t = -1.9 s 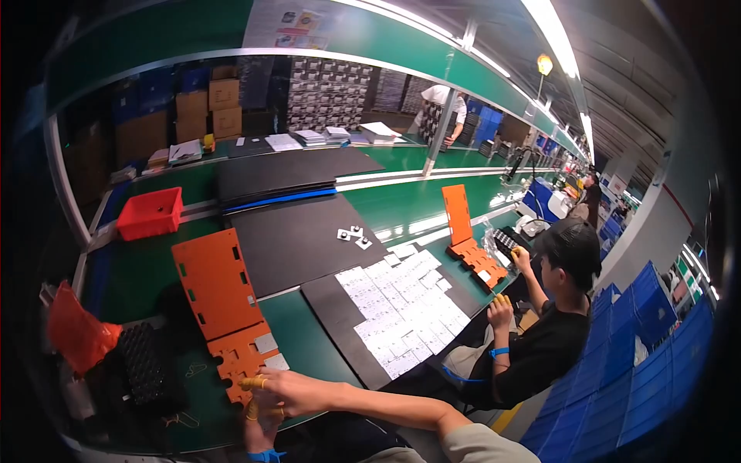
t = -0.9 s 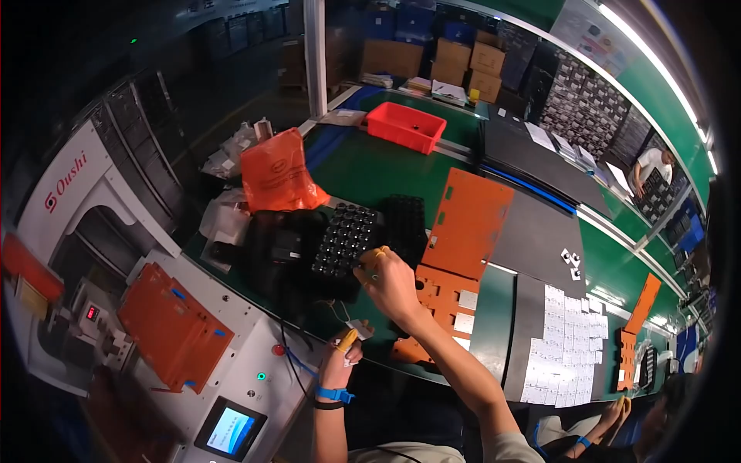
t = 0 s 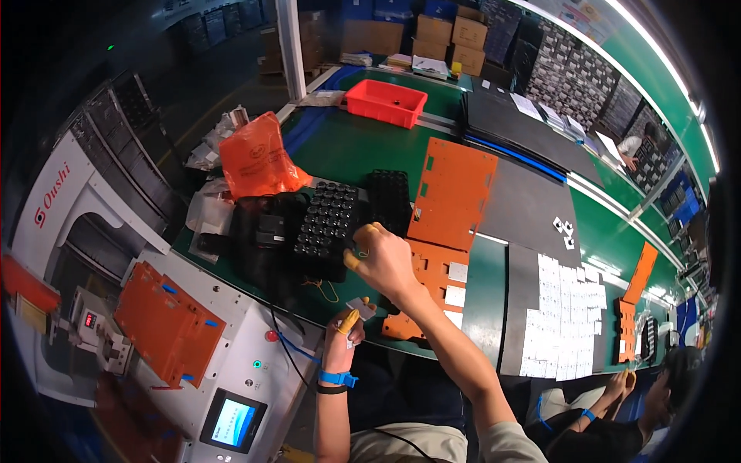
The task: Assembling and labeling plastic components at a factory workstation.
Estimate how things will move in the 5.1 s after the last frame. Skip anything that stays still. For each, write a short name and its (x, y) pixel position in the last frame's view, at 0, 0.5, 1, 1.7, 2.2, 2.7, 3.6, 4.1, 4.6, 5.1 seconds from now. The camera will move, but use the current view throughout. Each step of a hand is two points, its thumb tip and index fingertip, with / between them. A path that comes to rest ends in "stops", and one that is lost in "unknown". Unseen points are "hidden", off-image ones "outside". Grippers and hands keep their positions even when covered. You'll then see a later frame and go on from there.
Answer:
small square white plate: (361, 309) (411, 320) (417, 322) (421, 320) (435, 302) (399, 261) (407, 261) (407, 261) hidden hidden
left hand: (351, 314)/(360, 307) (417, 336)/(405, 298) (423, 340)/(410, 303) (426, 333)/(412, 303) (418, 310)/(420, 307) (394, 258)/(382, 260) (404, 256)/(391, 256) stops
right hand: (353, 253)/(364, 244) (429, 326)/(429, 313) (438, 326)/(437, 315) (435, 332)/(433, 313) (429, 310)/(434, 296) (430, 321)/(439, 294) (401, 321)/(402, 300) (418, 271)/(418, 259) (410, 265)/(410, 257) (422, 263)/(418, 255)

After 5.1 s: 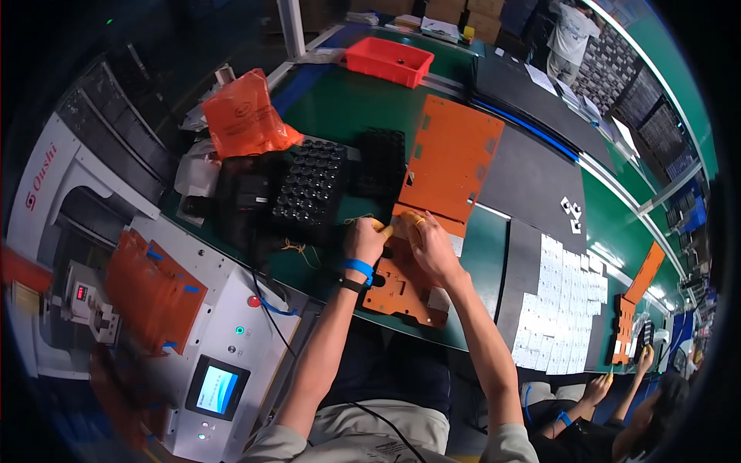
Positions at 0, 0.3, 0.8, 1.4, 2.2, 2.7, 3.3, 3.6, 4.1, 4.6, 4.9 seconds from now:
small square white plate: hidden hidden (352, 284) (350, 285) (361, 303) (368, 306) (397, 294) (406, 286) (382, 252) (392, 253) (392, 255)
small round black lens: hidden hidden (330, 197) (366, 283) (369, 300) (376, 304) hidden hidden hidden hidden hidden
left hand: (392, 226)/(383, 226) (366, 241)/(366, 233) (338, 265)/(357, 256) (337, 270)/(363, 258) (365, 319)/(369, 270) (372, 322)/(378, 277) (394, 296)/(394, 281) (396, 292)/(392, 282) (373, 248)/(365, 246) (384, 250)/(372, 245) (352, 265)/(365, 254)
right hand: (413, 233)/(409, 224) (353, 207)/(356, 196) (329, 205)/(342, 195) (371, 295)/(377, 280) (373, 312)/(377, 291) (389, 326)/(387, 301) (400, 303)/(405, 289) (403, 298)/(402, 290) (429, 299)/(430, 283) (414, 301)/(415, 287) (359, 310)/(359, 271)

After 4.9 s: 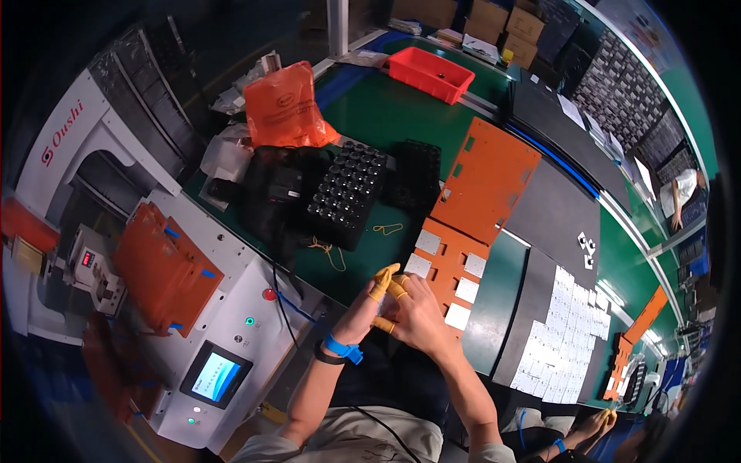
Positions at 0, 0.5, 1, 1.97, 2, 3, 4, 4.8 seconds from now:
orange hinged jig: (467, 226) (467, 226) (467, 226) (467, 226) (467, 226) (467, 226) (467, 226) (437, 277)
small square white plate: hidden (346, 294) (363, 306) (377, 317) (378, 317) (413, 313) (398, 291) hidden
left hand: (380, 272)/(392, 262) (330, 292)/(353, 284) (349, 303)/(366, 293) (376, 327)/(373, 289) (376, 326)/(375, 289) (409, 318)/(405, 302) (391, 288)/(381, 288) (400, 322)/(386, 301)
right hand: (381, 316)/(387, 278) (362, 241)/(372, 228) (370, 194)/(384, 192) (388, 328)/(389, 305) (390, 328)/(391, 306) (419, 325)/(424, 306) (484, 263)/(498, 252) (450, 354)/(480, 322)

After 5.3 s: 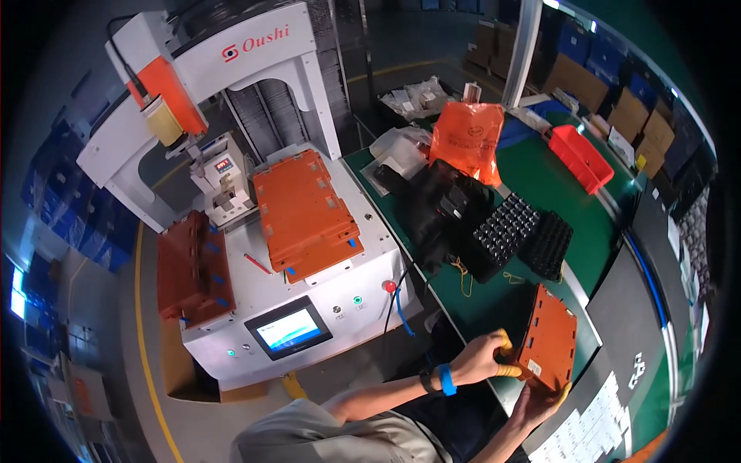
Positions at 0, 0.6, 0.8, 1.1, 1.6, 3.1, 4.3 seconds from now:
orange hinged jig: (548, 341) (583, 294) (561, 274) (521, 252) (414, 211) (305, 205) (293, 196)
orange hinged jig: (303, 211) (307, 206) (301, 206) (295, 193) (240, 272) (217, 331) (516, 330)
left hand: (513, 373)/(506, 350) (319, 240)/(333, 246) (319, 237)/(328, 245) (297, 208)/(305, 209) (232, 333)/(226, 314) (220, 386)/(208, 357) (452, 356)/(471, 330)
right hand: (564, 385)/(561, 368) (596, 367)/(595, 344) (595, 350)/(592, 323) (577, 323)/(567, 288) (482, 251)/(464, 210) (322, 237)/(318, 236) (452, 366)/(454, 355)

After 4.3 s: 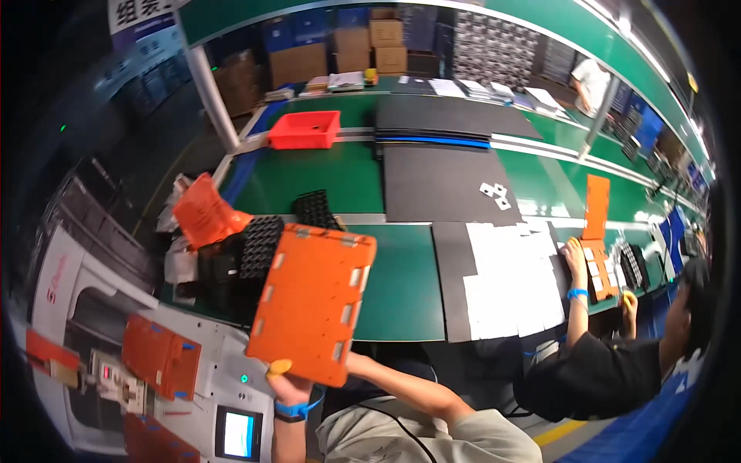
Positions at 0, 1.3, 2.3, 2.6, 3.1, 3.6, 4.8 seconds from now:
orange hinged jig: (313, 302) (436, 261) (429, 267) stops
orange hinged jig: (162, 442) (162, 442) (162, 442) (162, 442) (162, 442) (156, 449) (147, 453)
left hand: (281, 358)/(284, 332) (419, 302)/(402, 295) (416, 312)/(402, 299) (373, 314)/(368, 302) (187, 383)/(188, 371) outside outside
right hand: (309, 360)/(304, 352) (460, 304)/(447, 305) (430, 330)/(422, 322) (412, 330)/(403, 322) (332, 323)/(323, 321) (325, 325)/(317, 324) (329, 312)/(318, 314)

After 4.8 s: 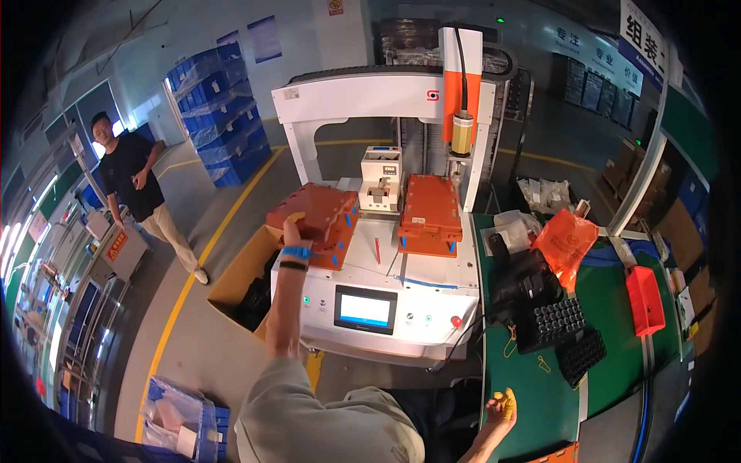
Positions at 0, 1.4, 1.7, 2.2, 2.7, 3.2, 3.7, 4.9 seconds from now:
orange hinged jig: (313, 212) (544, 410) (547, 419) (542, 419) (547, 418) (564, 407) stops
left hand: (282, 214)/(288, 209) (506, 412)/(516, 411) (501, 417)/(510, 404) (492, 418)/(504, 398) (489, 414)/(500, 395) (485, 415)/(496, 395) (525, 399)/(535, 383) (554, 376)/(547, 374)
right hand: (508, 399)/(505, 388) (496, 434)/(528, 418) (502, 453)/(534, 430) (494, 432)/(521, 428) (575, 424)/(591, 422) (611, 409)/(609, 409) (559, 428)/(560, 439) (611, 448)/(611, 451)

